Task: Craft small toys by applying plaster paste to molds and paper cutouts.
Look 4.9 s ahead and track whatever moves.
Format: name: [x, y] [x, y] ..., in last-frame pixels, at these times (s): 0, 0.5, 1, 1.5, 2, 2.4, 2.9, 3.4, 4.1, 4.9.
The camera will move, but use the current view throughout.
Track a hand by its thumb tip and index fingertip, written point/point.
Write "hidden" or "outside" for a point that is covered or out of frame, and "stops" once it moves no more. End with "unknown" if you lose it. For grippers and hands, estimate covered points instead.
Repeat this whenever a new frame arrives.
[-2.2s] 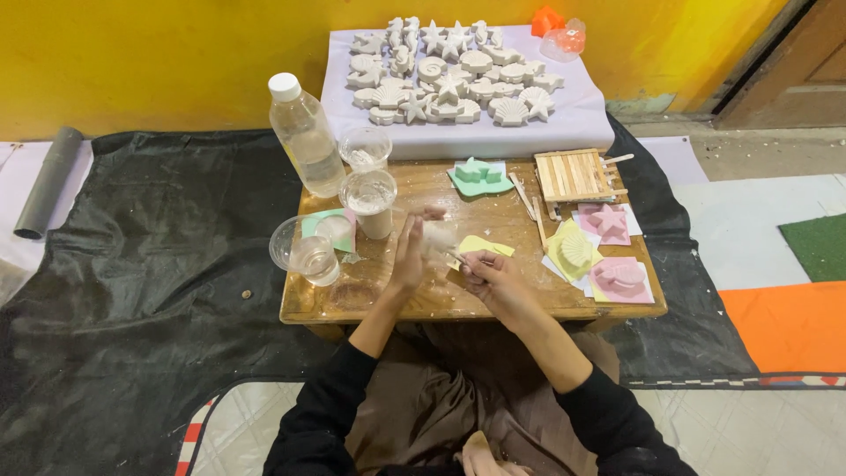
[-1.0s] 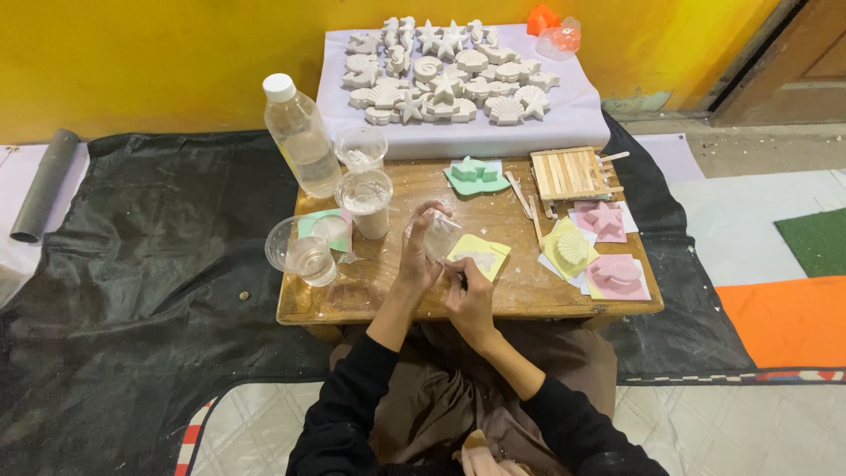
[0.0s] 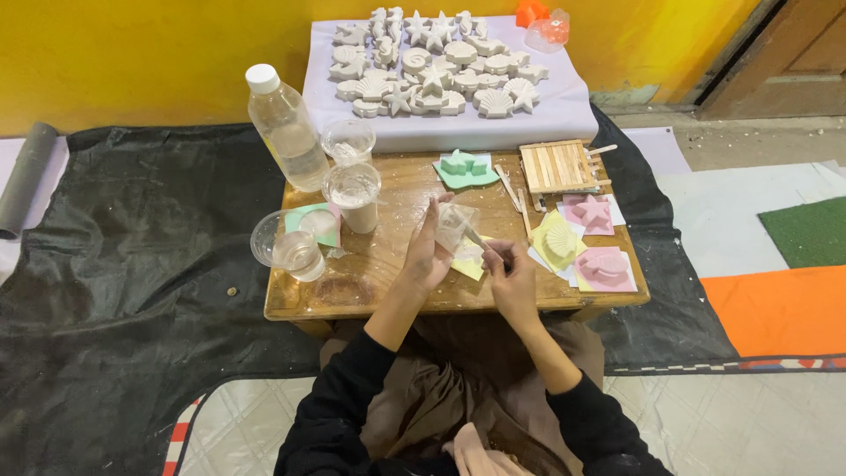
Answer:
small clear plastic mixing cup: [451, 226] [448, 225] [453, 230] [445, 227] [414, 228] [403, 233] [405, 239] [400, 241] stops
black-tipped stirring stick: [478, 241] [470, 247] [479, 246] [473, 249] [477, 255] [489, 250] [479, 235] [413, 228] stops
yellow square mold with plaster: [471, 259] [471, 259] [471, 259] [471, 259] [471, 259] [471, 259] [471, 259] [471, 259] [457, 247] [459, 258]
left hand: [430, 201]/[450, 194] [427, 200]/[443, 197] [447, 208]/[455, 201] [449, 205]/[457, 195] [387, 212]/[402, 206] [398, 262]/[388, 223] [423, 257]/[391, 220] [421, 252]/[388, 229] [441, 260]/[428, 247] [441, 266]/[436, 261]
right hand: [487, 250]/[485, 244] [485, 264]/[483, 266] [504, 263]/[499, 266] [494, 257]/[492, 262] [497, 260]/[498, 264] [508, 255]/[512, 262] [491, 243]/[492, 241] [456, 209]/[453, 210] [489, 242]/[502, 224] [486, 253]/[491, 228]

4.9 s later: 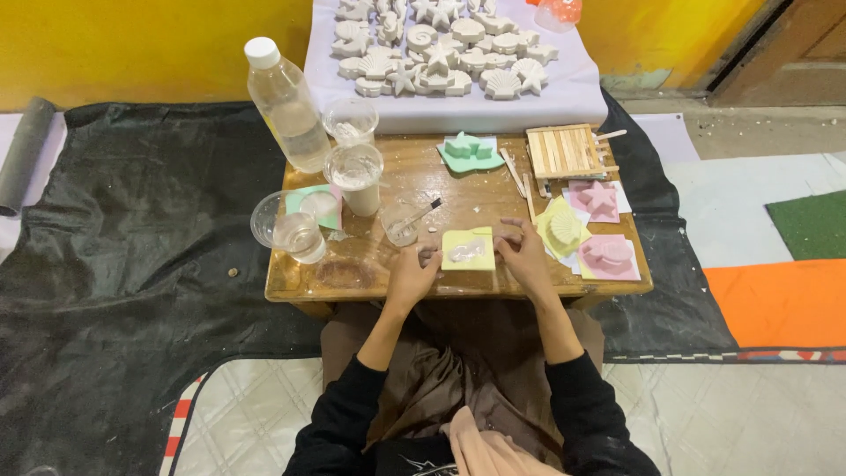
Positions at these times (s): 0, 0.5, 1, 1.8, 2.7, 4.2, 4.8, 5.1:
left hand: [448, 256]/[442, 250] [449, 261]/[441, 248] [456, 262]/[449, 253] [457, 265]/[450, 254] [453, 265]/[444, 255] [361, 233]/[403, 203] [343, 257]/[376, 198] [363, 247]/[367, 221]
right hand: [494, 243]/[499, 219] [505, 253]/[510, 228] [498, 264]/[508, 236] [498, 257]/[506, 233] [496, 256]/[506, 229] [494, 257]/[504, 242] [423, 268]/[457, 241] [436, 239]/[466, 212]

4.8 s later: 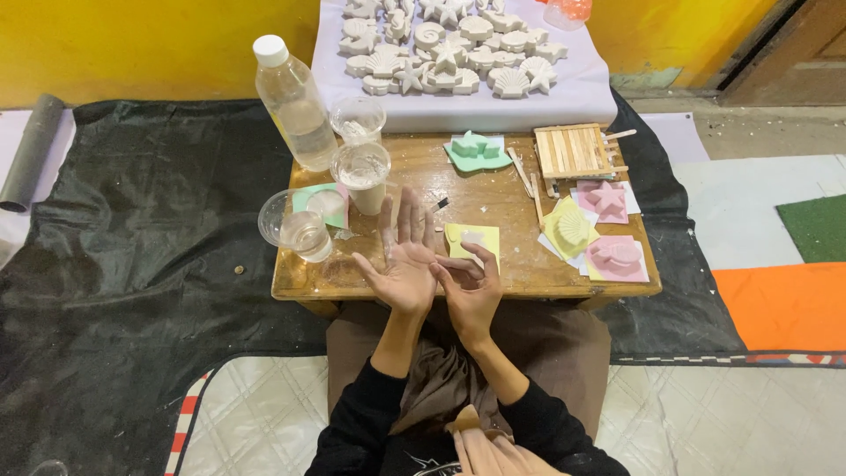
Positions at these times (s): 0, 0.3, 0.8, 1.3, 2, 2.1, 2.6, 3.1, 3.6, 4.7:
small clear plastic mixing cup: [409, 225] [409, 225] [411, 222] [387, 230] [369, 227] stops
black-tipped stirring stick: [439, 206] [439, 206] [439, 206] [402, 211] [385, 207] [384, 206] [385, 213] stops
popsicle stick panel: [574, 151] [574, 151] [574, 151] [574, 151] [574, 151] [570, 139] [569, 139] [587, 141] [543, 190] [571, 189]
left hand: [349, 255]/[383, 197] [370, 246]/[373, 220] [423, 234]/[387, 196] [407, 238]/[372, 206] [387, 242]/[354, 215] [387, 239]/[361, 218] [428, 242]/[431, 232] [443, 236]/[441, 225] [436, 237]/[435, 229] [435, 237]/[435, 234]
right hand: [429, 267]/[464, 240] [443, 238]/[473, 211] [425, 227]/[425, 201] [446, 230]/[437, 210] [576, 165]/[610, 152] [573, 161]/[615, 148] [574, 158]/[609, 145] [626, 133]/[640, 133] [551, 209]/[563, 209] [570, 223]/[574, 228]

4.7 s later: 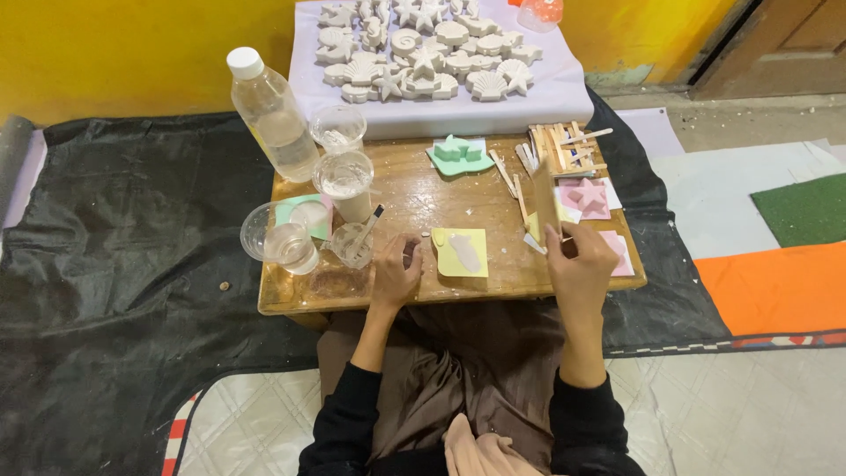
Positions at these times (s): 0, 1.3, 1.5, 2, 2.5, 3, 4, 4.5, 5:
popsicle stick panel: [546, 201] [472, 264] [525, 223] [474, 257] [513, 228] [519, 229] [500, 232] [499, 229] [487, 235]
left hand: [420, 247]/[420, 243] [422, 245]/[420, 243] [421, 244]/[420, 243] [419, 244]/[425, 234] [429, 247]/[417, 212] [425, 261]/[427, 263] [419, 262]/[421, 265] [420, 268]/[419, 268] [420, 270]/[416, 269]
right hand: [550, 227]/[554, 232] [512, 270]/[520, 267] [542, 242]/[548, 242] [515, 259]/[525, 260] [537, 243]/[544, 241] [541, 240]/[546, 241] [536, 235]/[541, 234] [534, 237]/[538, 233] [525, 235]/[528, 243]

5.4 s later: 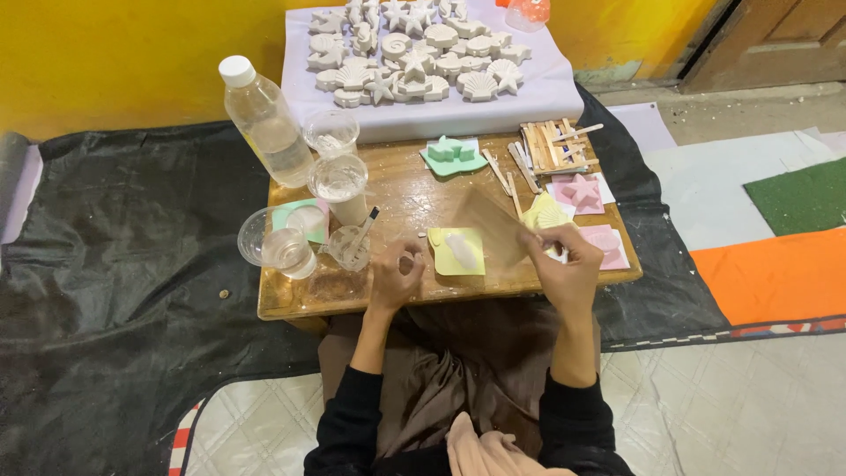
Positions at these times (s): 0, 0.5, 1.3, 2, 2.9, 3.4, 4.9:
yellow square mold with plaster: [457, 251] [457, 251] [457, 251] [457, 251] [457, 251] [457, 251] [439, 261]
popsicle stick panel: [492, 226] [497, 238] [477, 244] [502, 214] [470, 258] [516, 220] [466, 252]
right hand: [524, 233]/[530, 239] [531, 234]/[540, 244] [506, 240]/[521, 243] [524, 231]/[531, 237] [498, 254]/[514, 258] [537, 233]/[544, 244] [506, 248]/[519, 251]

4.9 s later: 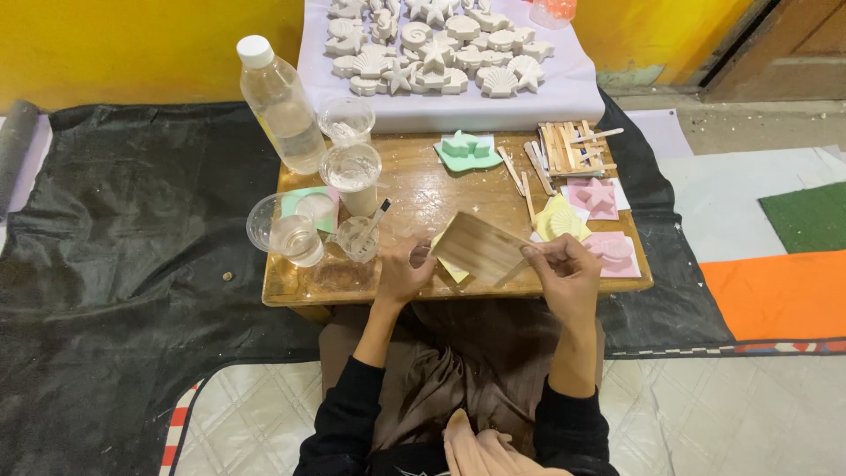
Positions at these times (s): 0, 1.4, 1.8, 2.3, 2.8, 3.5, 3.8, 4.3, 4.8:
yellow square mold with plaster: [456, 257] [461, 247] stops
popsicle stick panel: [481, 249] [548, 193] [507, 212] [511, 198] [516, 196] [526, 184] [520, 191] [520, 186] [517, 183]
left hand: [435, 254]/[436, 242] [435, 246]/[436, 237] [440, 237]/[438, 227] [438, 240]/[434, 230] [441, 244]/[439, 234] [446, 243]/[440, 235] stops
right hand: [522, 248]/[535, 251] [563, 237]/[557, 235] [518, 252]/[518, 254] [522, 232]/[519, 232] [528, 233]/[521, 230] [532, 226]/[525, 225] [528, 233]/[521, 234] [528, 228]/[522, 229] [525, 227]/[520, 226]

